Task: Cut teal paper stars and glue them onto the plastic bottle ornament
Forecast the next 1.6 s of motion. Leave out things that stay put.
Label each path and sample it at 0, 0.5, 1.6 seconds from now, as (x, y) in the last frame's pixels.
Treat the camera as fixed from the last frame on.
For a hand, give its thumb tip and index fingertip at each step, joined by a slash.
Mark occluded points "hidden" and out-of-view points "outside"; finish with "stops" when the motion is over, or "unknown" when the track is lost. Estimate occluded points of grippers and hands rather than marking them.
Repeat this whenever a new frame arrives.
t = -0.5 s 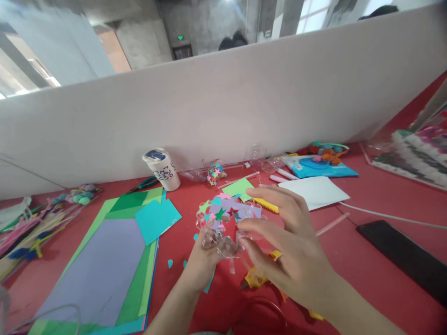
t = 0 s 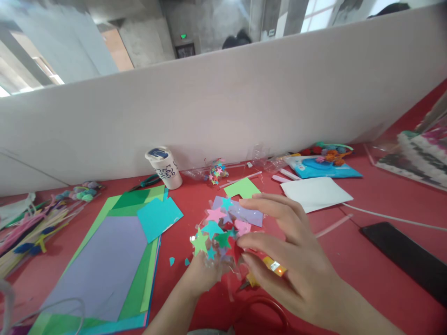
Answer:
right hand: (256, 247)/(245, 253) (267, 223)/(255, 209) (245, 247)/(226, 238)

